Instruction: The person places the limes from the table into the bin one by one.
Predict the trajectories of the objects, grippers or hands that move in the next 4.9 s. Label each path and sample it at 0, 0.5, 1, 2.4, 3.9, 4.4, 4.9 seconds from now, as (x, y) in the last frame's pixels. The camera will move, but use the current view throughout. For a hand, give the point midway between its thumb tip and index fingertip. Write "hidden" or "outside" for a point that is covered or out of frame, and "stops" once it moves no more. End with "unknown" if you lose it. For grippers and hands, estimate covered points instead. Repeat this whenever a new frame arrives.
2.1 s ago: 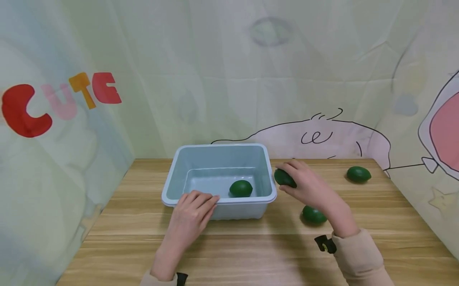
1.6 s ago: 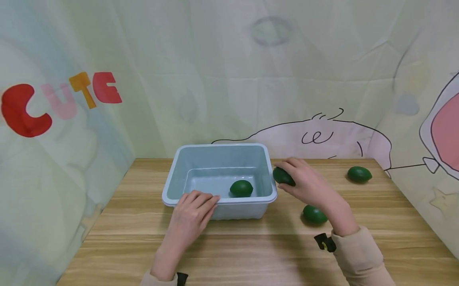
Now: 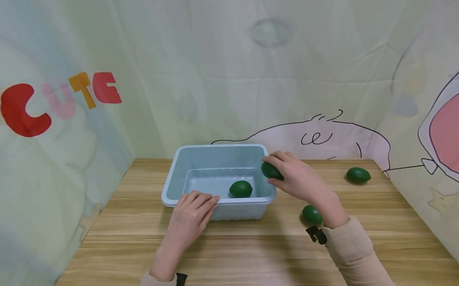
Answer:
green lime: (272, 171) (267, 168) (258, 165) (238, 172) (239, 188) (242, 184) (242, 184)
right hand: (256, 171) (252, 168) (244, 165) (224, 174) (221, 181) (223, 181) (226, 180)

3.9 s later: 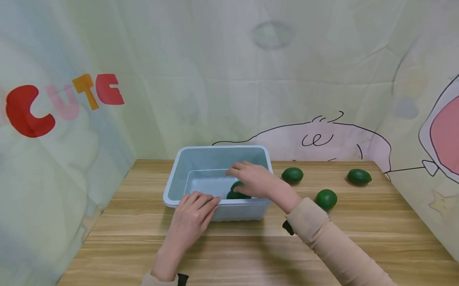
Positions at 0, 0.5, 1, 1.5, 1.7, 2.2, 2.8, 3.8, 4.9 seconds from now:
right hand: (222, 182) (224, 181) (227, 181) (231, 182) (233, 181) (237, 182) (243, 183) (251, 184) (261, 186)

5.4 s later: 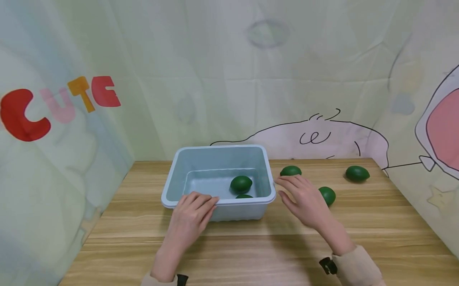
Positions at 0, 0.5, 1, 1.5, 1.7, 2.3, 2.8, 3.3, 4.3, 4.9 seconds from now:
right hand: (267, 186) (275, 189) (284, 191) (290, 196) (290, 198) (294, 203) (295, 208) (296, 211) stops

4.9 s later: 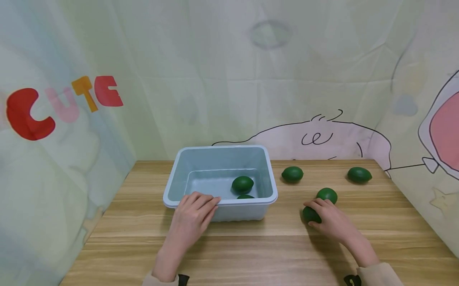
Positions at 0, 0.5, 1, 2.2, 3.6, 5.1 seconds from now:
green lime: (313, 214) (313, 214) (312, 212) (309, 205) (302, 193) (290, 185)
right hand: (296, 213) (296, 212) (295, 210) (292, 202) (286, 191) (274, 184)

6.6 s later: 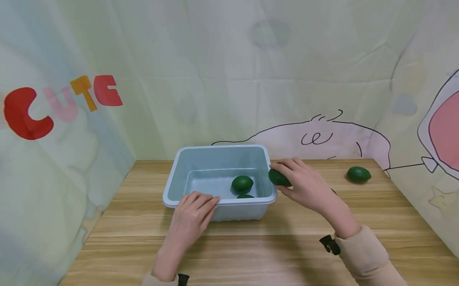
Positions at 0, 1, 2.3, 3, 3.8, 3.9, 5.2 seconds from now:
green lime: (280, 178) (270, 173) (251, 169) (239, 170) (230, 175) (229, 175) (229, 189)
right hand: (265, 176) (256, 173) (237, 170) (224, 171) (216, 176) (215, 176) (218, 180)

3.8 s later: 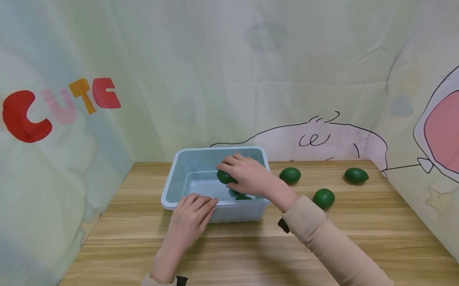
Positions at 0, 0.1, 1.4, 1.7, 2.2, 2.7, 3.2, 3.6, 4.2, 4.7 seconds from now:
green lime: (228, 176) (227, 176) (227, 191) (198, 184) hidden hidden hidden hidden hidden hidden
right hand: (214, 177) (214, 178) (216, 181) (217, 182) (221, 182) (224, 179) (228, 177) (230, 177) (235, 183) (240, 180)

